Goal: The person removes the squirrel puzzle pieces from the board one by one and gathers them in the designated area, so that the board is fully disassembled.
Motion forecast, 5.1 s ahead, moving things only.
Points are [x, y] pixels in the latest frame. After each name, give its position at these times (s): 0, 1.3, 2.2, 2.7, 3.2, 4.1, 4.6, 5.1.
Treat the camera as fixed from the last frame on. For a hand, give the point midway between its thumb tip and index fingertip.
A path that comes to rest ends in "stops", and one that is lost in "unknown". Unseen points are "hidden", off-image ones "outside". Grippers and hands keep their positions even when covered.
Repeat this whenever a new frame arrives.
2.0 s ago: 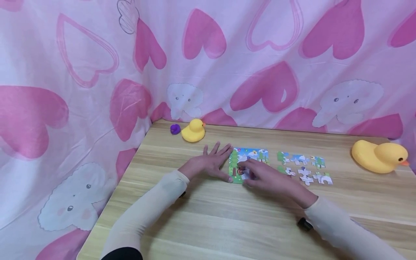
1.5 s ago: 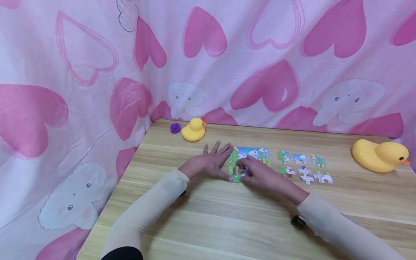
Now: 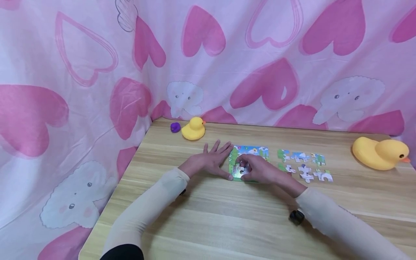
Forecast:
green puzzle piece with brown stump: [239, 172] [265, 178] [288, 187] stops
right hand: [239, 172] [268, 180] [288, 190] [275, 180] [256, 176] [250, 174] stops

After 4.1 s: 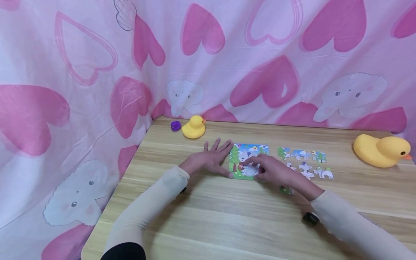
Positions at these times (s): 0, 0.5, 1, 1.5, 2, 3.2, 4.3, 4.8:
white squirrel body puzzle piece: [250, 171] [250, 171] [251, 170] [249, 169] [256, 170] [310, 189] stops
right hand: [250, 172] [250, 173] [249, 173] [250, 172] [256, 172] [310, 191] [286, 180] [266, 174]

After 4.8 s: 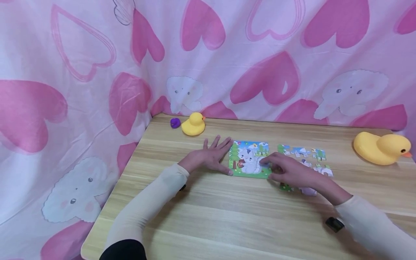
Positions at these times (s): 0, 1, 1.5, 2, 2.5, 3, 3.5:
green and white corner puzzle piece: [264, 172] [265, 170] [266, 169] [275, 167] [313, 172] [332, 185] [332, 189]
right hand: [266, 172] [262, 169] [262, 169] [278, 168] [314, 174] [335, 186] [334, 189]

